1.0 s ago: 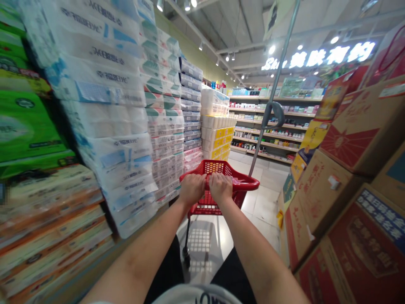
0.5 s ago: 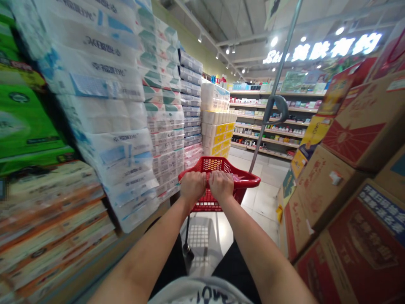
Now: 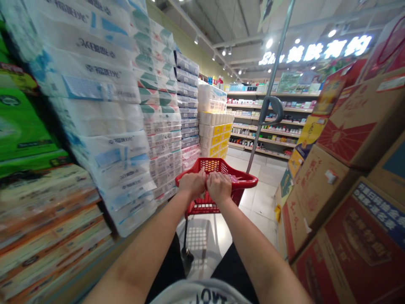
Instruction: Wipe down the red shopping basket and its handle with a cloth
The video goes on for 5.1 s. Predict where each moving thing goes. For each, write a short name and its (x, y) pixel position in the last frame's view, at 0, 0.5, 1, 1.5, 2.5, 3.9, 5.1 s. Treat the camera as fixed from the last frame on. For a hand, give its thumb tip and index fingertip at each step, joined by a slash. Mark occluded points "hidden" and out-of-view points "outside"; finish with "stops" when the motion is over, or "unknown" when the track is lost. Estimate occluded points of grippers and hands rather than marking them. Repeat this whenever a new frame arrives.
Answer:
small pale patterned cloth: hidden hidden (199, 197) (190, 194) (196, 187) (228, 191) (215, 191)
left hand: (205, 177)/(203, 172) (206, 176)/(205, 169) (204, 181)/(206, 176) (190, 176)/(193, 176) (199, 174)/(196, 181) (223, 179)/(224, 172) (212, 189)/(218, 179)
right hand: (210, 176)/(210, 178) (211, 177)/(211, 178) (210, 177)/(210, 178) (208, 177)/(208, 177) (214, 177)/(214, 178) (223, 185)/(224, 176) (220, 179)/(220, 174)

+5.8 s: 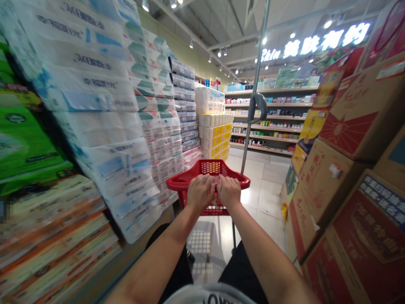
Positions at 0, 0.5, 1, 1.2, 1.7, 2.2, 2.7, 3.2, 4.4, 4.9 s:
small pale patterned cloth: (213, 193) (211, 189) (216, 186) (224, 184) (225, 188) (226, 188) (231, 187) (235, 186) (236, 184) (237, 191)
left hand: (214, 184)/(214, 178) (208, 173)/(212, 174) (197, 176)/(193, 184) (199, 177)/(196, 184) (194, 179)/(192, 186) (194, 179)/(191, 186) (195, 180)/(192, 187) (195, 180)/(193, 186) (191, 179)/(189, 186) (190, 179)/(187, 186)
right hand: (220, 181)/(220, 175) (216, 173)/(215, 167) (215, 182)/(214, 177) (226, 175)/(228, 172) (227, 178)/(229, 177) (229, 179)/(229, 179) (234, 177)/(234, 181) (237, 179)/(238, 180) (239, 176)/(238, 180) (239, 184)/(237, 179)

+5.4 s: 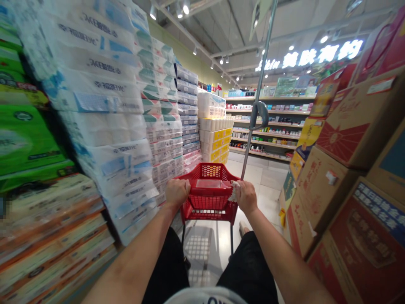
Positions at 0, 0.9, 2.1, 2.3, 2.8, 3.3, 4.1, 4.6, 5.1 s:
small pale patterned cloth: (235, 193) (228, 189) (228, 190) (226, 187) (223, 189) (219, 186) (218, 192) (217, 191) (214, 193)
left hand: (189, 182)/(186, 188) (191, 182)/(188, 188) (200, 185)/(199, 189) stops
right hand: (237, 185)/(235, 183) (229, 182)/(231, 187) (230, 185)/(230, 180) (229, 179)/(230, 182) (226, 183)/(225, 180) (222, 180)/(223, 180) (220, 193)/(218, 182) (218, 188)/(215, 180) (215, 189)/(212, 181)

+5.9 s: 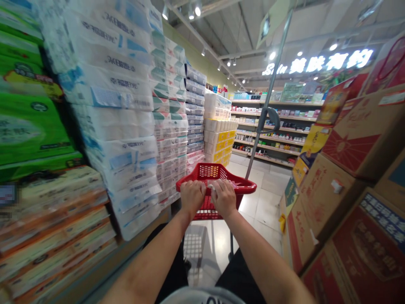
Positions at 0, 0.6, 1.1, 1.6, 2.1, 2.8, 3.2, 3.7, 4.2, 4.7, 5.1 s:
red shopping basket cart: (213, 190) (212, 188) (212, 189) (213, 189) (212, 189) (203, 187) (202, 185) (206, 185) stops
small pale patterned cloth: (213, 191) (207, 184) (206, 186) (208, 185) (202, 189) (189, 190) (189, 191) (205, 194) (226, 190) (209, 187) (227, 188)
left hand: (204, 184)/(202, 189) (204, 184)/(202, 189) (204, 184)/(203, 188) (202, 187)/(204, 184) (196, 194)/(199, 182) (182, 196)/(182, 183) (178, 199)/(181, 184) (185, 199)/(186, 185) (185, 201)/(187, 186) (185, 201)/(188, 186) (187, 197)/(189, 184)
right hand: (213, 187)/(211, 183) (208, 183)/(208, 182) (208, 186)/(207, 182) (209, 185)/(208, 179) (204, 195)/(200, 184) (189, 191)/(183, 185) (192, 196)/(185, 186) (208, 195)/(201, 185) (228, 190)/(225, 179) (213, 195)/(204, 187) (229, 188)/(225, 179)

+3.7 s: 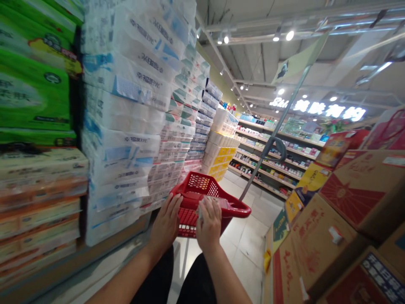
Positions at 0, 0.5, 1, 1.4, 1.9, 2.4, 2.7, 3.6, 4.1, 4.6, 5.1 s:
small pale patterned cloth: (201, 215) (225, 215) (207, 207) (226, 213) (214, 215) (204, 214) (197, 204) (202, 220) (180, 206) (189, 214) (177, 208)
left hand: (176, 215)/(183, 198) (177, 217)/(183, 201) (176, 217)/(184, 201) (180, 213)/(186, 199) (178, 216)/(186, 202) (181, 216)/(185, 202) (190, 215)/(193, 200) (195, 217)/(204, 204) (206, 217)/(211, 201) (186, 204)/(191, 194) (206, 210)/(209, 198)
right hand: (203, 216)/(199, 202) (226, 215)/(226, 202) (210, 218)/(203, 206) (228, 214)/(225, 202) (218, 216)/(212, 206) (205, 217)/(203, 198) (195, 206)/(200, 188) (219, 212)/(219, 203) stops

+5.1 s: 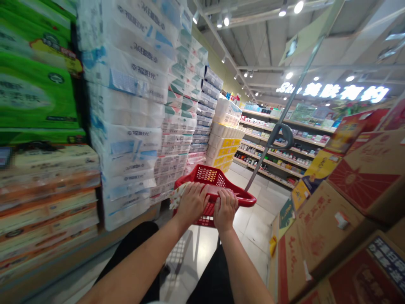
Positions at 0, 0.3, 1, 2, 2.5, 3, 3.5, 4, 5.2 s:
small pale patterned cloth: (178, 196) (187, 202) (189, 242) (208, 188) hidden hidden hidden hidden hidden
left hand: (206, 197)/(209, 186) (181, 192)/(190, 181) (184, 212)/(184, 200) (208, 189)/(208, 186) (199, 190)/(202, 186) (188, 186)/(190, 183) (212, 200)/(215, 192) (203, 194)/(205, 189) unknown

